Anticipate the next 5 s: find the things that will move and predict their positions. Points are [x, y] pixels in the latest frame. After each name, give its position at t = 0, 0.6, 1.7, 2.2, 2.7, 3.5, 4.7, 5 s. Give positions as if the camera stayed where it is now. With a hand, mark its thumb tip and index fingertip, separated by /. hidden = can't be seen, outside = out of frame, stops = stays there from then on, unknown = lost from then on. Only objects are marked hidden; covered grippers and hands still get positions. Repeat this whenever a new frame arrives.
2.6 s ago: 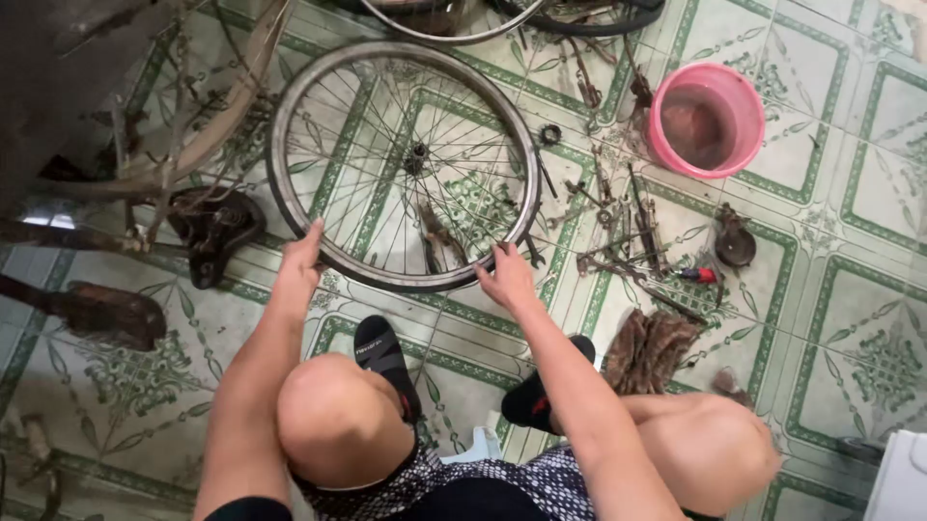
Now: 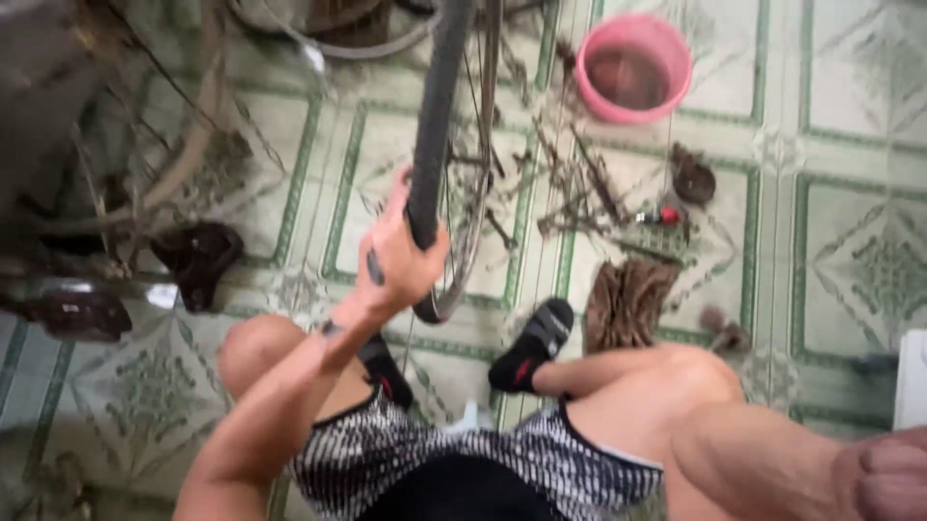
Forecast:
bicycle wheel with black tire: [461, 152] [464, 159] [473, 153] [482, 177] [500, 194] [489, 188] [479, 188] [477, 185]
pliers with black and yellow handles: [363, 230] [363, 230] [395, 235] [427, 266] [431, 252] [443, 246] [445, 236] [444, 233]
left hand: [437, 222]/[408, 167] [516, 262]/[488, 223] [425, 246]/[393, 238] [428, 243]/[429, 251] [444, 262]/[445, 264] [461, 267]/[457, 264] [460, 244]/[449, 251] [458, 246]/[455, 243]
right hand: [838, 392]/outside [498, 157]/[526, 116] [518, 162]/[537, 138] [518, 168]/[533, 150] [523, 181]/[543, 155] [505, 178]/[526, 151] [489, 179]/[513, 146] [488, 177]/[510, 154]

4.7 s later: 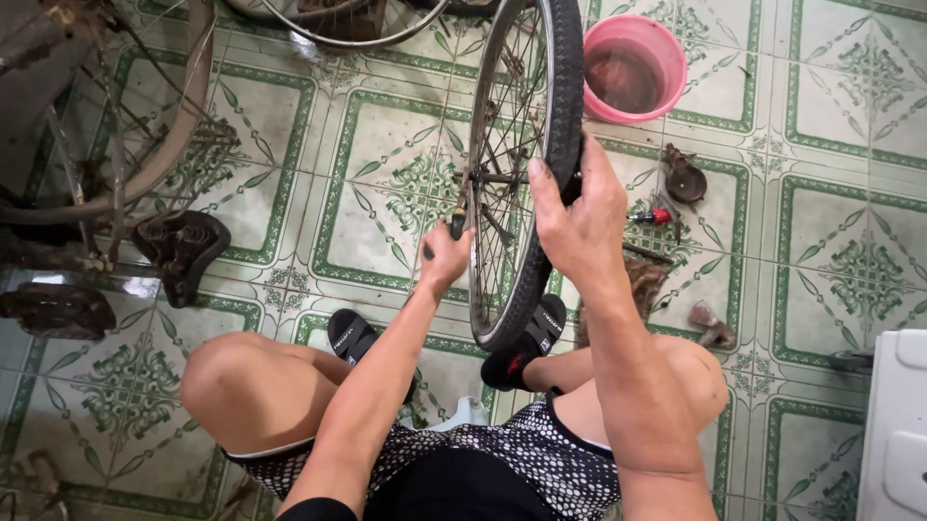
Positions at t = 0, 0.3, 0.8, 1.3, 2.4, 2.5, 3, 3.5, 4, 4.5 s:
bicycle wheel with black tire: [521, 174] [518, 171] [508, 173] [502, 173] [433, 209] [430, 219] [415, 196] [412, 196] [431, 192] [416, 167]
pliers with black and yellow handles: [456, 220] [457, 218] [456, 216] [456, 217] [428, 255] [427, 264] [433, 228] [436, 223] [427, 243] [414, 219]
left hand: [470, 229]/[457, 235] [468, 231]/[464, 228] [480, 243]/[458, 213] [473, 233]/[455, 212] [441, 285]/[434, 278] [435, 287]/[432, 286] [453, 254]/[448, 247] [454, 248]/[449, 243] [439, 249]/[433, 245] [434, 221]/[433, 225]
right hand: [535, 165]/[560, 130] [531, 163]/[555, 138] [509, 166]/[541, 136] [490, 170]/[524, 136] [496, 253]/[505, 254] [481, 260]/[487, 269] [462, 254]/[452, 263] [465, 261]/[461, 268] [509, 247]/[519, 234] [512, 237]/[512, 234]

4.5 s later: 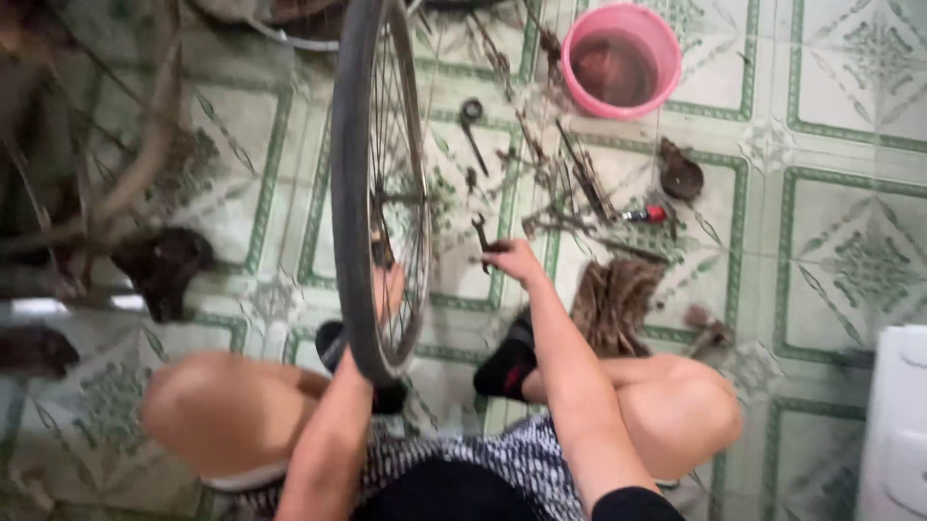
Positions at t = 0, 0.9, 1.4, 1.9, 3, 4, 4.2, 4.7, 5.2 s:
bicycle wheel with black tire: [381, 188] [402, 201] [395, 200] [396, 193] [403, 189] [393, 190] [383, 193] [390, 190] [404, 203]
dark open-ended wrench: [484, 243] [458, 226] [449, 219] [445, 235] [451, 224] [444, 214] [439, 215] [475, 232] [483, 206]
left hand: [402, 244]/[401, 248] [408, 282]/[407, 279] [406, 277]/[399, 273] [410, 277]/[404, 266] [415, 267]/[415, 262] [396, 278]/[397, 267] [400, 273]/[400, 264] [405, 273]/[405, 268] [383, 252]/[394, 247]
right hand: [485, 259]/[486, 254] [449, 235]/[451, 221] [443, 231]/[441, 212] [438, 243]/[441, 243] [443, 201]/[440, 216] [436, 224]/[436, 216] [434, 226]/[437, 215] [468, 245]/[472, 241] [482, 215]/[479, 207]

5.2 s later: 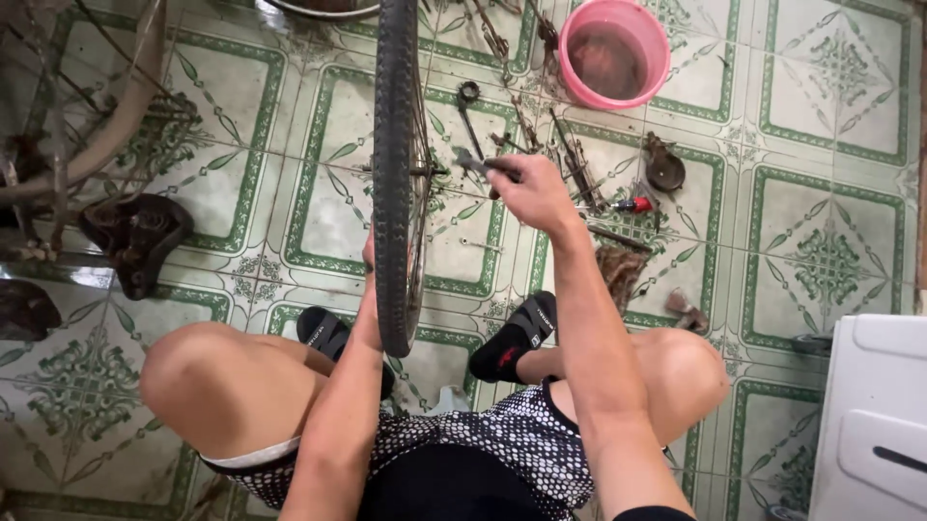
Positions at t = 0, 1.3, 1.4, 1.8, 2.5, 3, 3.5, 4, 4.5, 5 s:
bicycle wheel with black tire: [401, 169] [405, 169] [402, 167] [410, 160] [421, 162] [416, 169] [408, 169] [419, 169] stops
dark open-ended wrench: [488, 168] [441, 175] [441, 186] [451, 189] [452, 199] [448, 204] [491, 193] [492, 156] [468, 149] [465, 146]
left hand: [379, 218]/[390, 213] [382, 210]/[401, 211] [381, 212]/[400, 210] [384, 206]/[403, 209] [388, 205]/[408, 206] [384, 212]/[405, 214] [382, 213]/[397, 216] [405, 223]/[386, 204] [381, 212]/[402, 211] [398, 219]/[403, 210]
right hand: [491, 172]/[487, 166] [447, 188]/[455, 180] [440, 195]/[451, 183] [452, 193]/[454, 192] [447, 206]/[445, 196] [447, 211]/[445, 202] [488, 205]/[483, 206] [496, 153]/[495, 148] [473, 136]/[474, 139] [466, 131]/[467, 142]

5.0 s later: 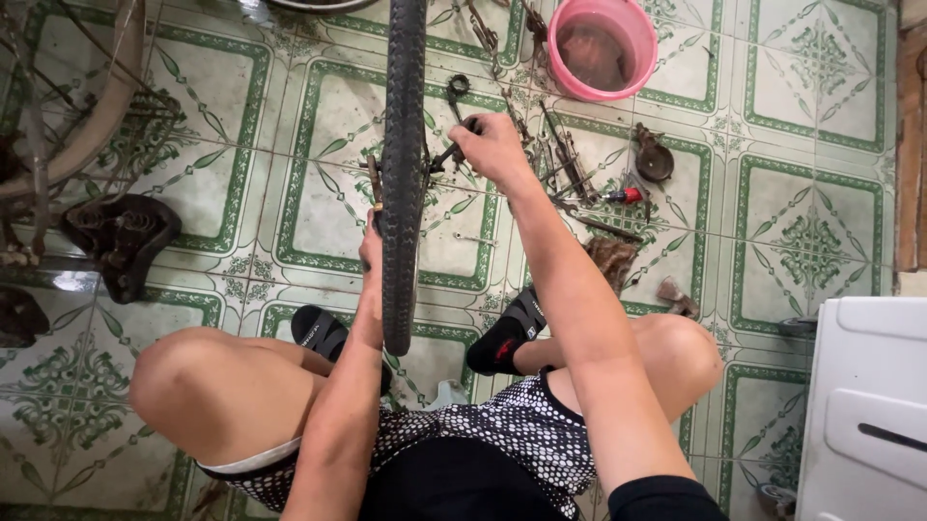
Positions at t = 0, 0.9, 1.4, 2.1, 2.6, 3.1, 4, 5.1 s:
bicycle wheel with black tire: [404, 165] [402, 168] [378, 168] [379, 167] [374, 169] [383, 170] [387, 170] [395, 173]
dark open-ended wrench: [453, 146] [446, 146] [433, 137] [436, 154] [423, 191] [429, 208] [438, 212] [440, 211]
left hand: [386, 220]/[391, 210] [375, 217]/[390, 209] [376, 250]/[379, 247] [386, 256]/[391, 250] [394, 251]/[392, 245] [396, 244]/[388, 259] [369, 247]/[373, 253] [371, 224]/[386, 230]
right hand: [453, 130]/[455, 142] [440, 91]/[446, 127] [414, 100]/[435, 137] [428, 140]/[438, 153] [421, 194]/[425, 179] [423, 219]/[432, 191] [428, 221]/[435, 207] [435, 222]/[430, 219]

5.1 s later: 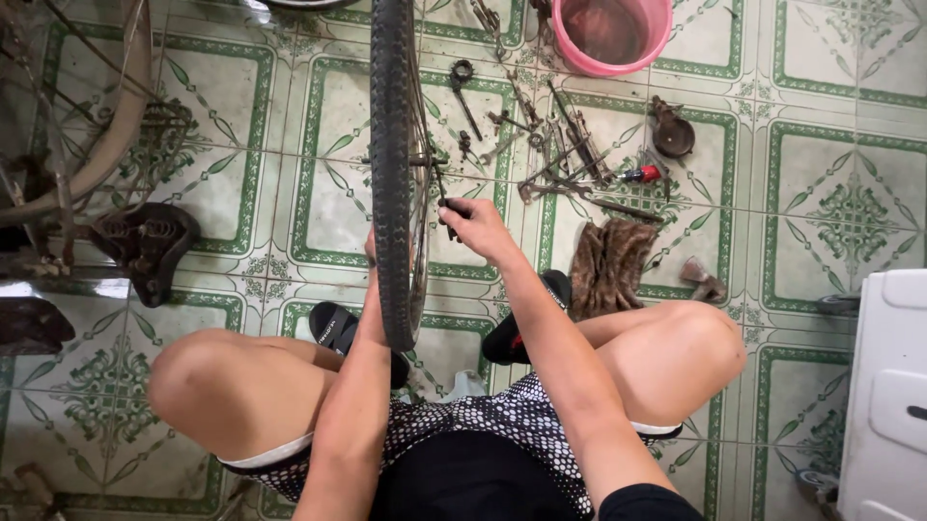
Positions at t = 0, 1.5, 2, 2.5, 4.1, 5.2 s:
bicycle wheel with black tire: [401, 162] [383, 159] [404, 163] [405, 165] [388, 187] [390, 231]
pliers with black and yellow handles: hidden [385, 214] [377, 196] [378, 196] hidden hidden
dark open-ended wrench: [446, 200] [453, 211] [478, 171] [440, 159] [440, 221] [438, 247]
left hand: [381, 216]/[396, 221] [392, 244]/[397, 234] [378, 213]/[390, 204] [404, 222]/[385, 205] [391, 262]/[393, 273] [415, 287]/[418, 292]
right hand: [441, 212]/[437, 209] [448, 219]/[449, 214] [479, 179]/[480, 173] [448, 160]/[451, 154] [436, 236]/[442, 221] [435, 258]/[431, 251]

